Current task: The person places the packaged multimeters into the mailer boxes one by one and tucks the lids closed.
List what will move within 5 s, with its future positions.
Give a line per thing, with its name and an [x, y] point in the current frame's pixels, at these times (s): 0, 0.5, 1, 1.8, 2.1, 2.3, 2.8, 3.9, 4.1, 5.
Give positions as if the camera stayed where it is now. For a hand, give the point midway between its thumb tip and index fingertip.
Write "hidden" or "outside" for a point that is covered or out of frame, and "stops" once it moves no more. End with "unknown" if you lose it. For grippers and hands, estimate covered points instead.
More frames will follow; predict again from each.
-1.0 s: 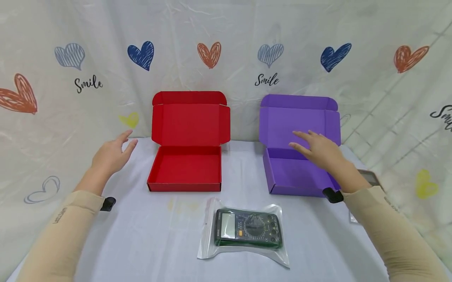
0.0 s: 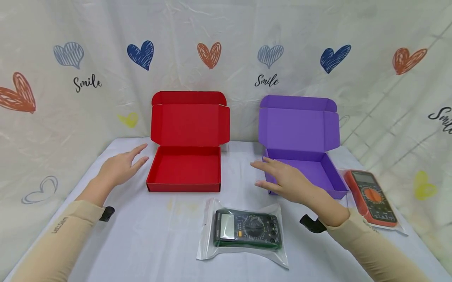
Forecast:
dark green multimeter in clear bag: [246, 230] [246, 230] [246, 230] [246, 230] [246, 231] [247, 230] [247, 231] [233, 193] [231, 190] [216, 173]
left hand: [151, 152] [155, 160] [160, 167] stops
right hand: [260, 175] [241, 206] [240, 230] [243, 236] [244, 235] [243, 235] [244, 236] [234, 197] [232, 194] [217, 177]

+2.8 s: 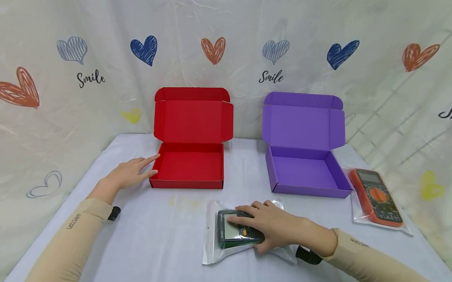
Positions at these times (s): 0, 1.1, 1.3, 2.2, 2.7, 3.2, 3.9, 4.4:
dark green multimeter in clear bag: [250, 229] [236, 191] [234, 188] [220, 171] [206, 162] [193, 154] stops
right hand: [247, 234] [237, 195] [235, 192] [220, 174] [209, 165] [196, 158] [192, 156] [192, 159]

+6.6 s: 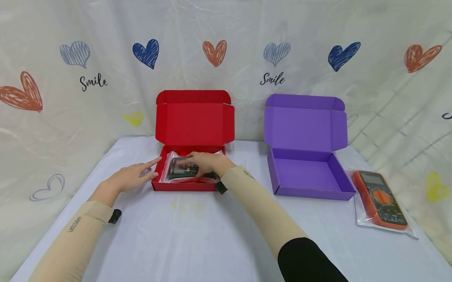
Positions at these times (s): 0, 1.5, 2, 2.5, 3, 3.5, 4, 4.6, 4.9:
left hand: [164, 169] [165, 168] [163, 158] [157, 139] [160, 131] [156, 123] [159, 121] stops
right hand: [191, 172] [196, 174] [204, 165] [215, 141] [233, 122] [241, 122] [237, 123] stops

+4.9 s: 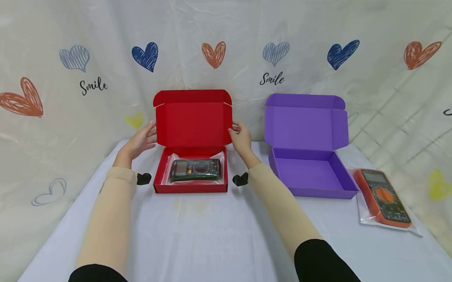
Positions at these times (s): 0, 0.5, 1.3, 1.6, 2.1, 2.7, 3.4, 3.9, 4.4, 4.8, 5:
red mailer box: [193, 146] [192, 146] [191, 148] [191, 148] [190, 148] [190, 150] [189, 155] [189, 155] [188, 157] [189, 159] [189, 161]
left hand: [161, 121] [159, 124] [157, 129] [157, 128] [154, 124] [154, 124] [149, 123] [151, 120] [152, 124] [153, 132] [155, 135]
right hand: [236, 125] [235, 127] [231, 131] [231, 132] [231, 134] [231, 131] [234, 131] [231, 129] [228, 129] [227, 135] [226, 137]

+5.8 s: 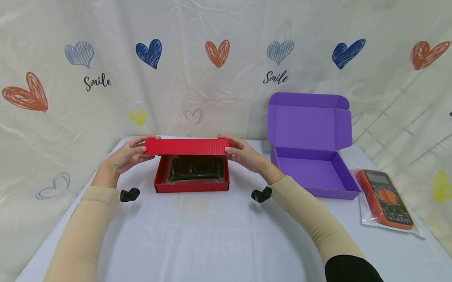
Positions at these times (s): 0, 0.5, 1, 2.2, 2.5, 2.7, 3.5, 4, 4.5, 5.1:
red mailer box: [191, 160] [190, 164] [191, 166] [192, 167] [192, 168] [193, 167] [196, 165] stops
left hand: [159, 141] [161, 151] [162, 157] [172, 168] [172, 169] [174, 169] [178, 168] [178, 171] [177, 174] [170, 175]
right hand: [227, 143] [227, 153] [227, 159] [226, 170] [226, 171] [228, 171] [231, 171] [230, 174] [230, 177] [231, 178]

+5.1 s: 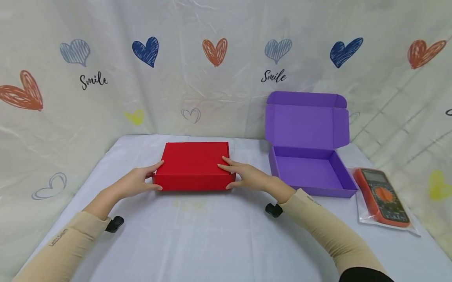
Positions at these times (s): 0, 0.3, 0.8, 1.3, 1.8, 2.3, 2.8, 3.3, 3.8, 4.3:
left hand: [168, 175] [164, 178] [162, 188] [162, 191] [160, 193] [161, 193] [162, 194] [162, 183] [174, 174] [179, 175]

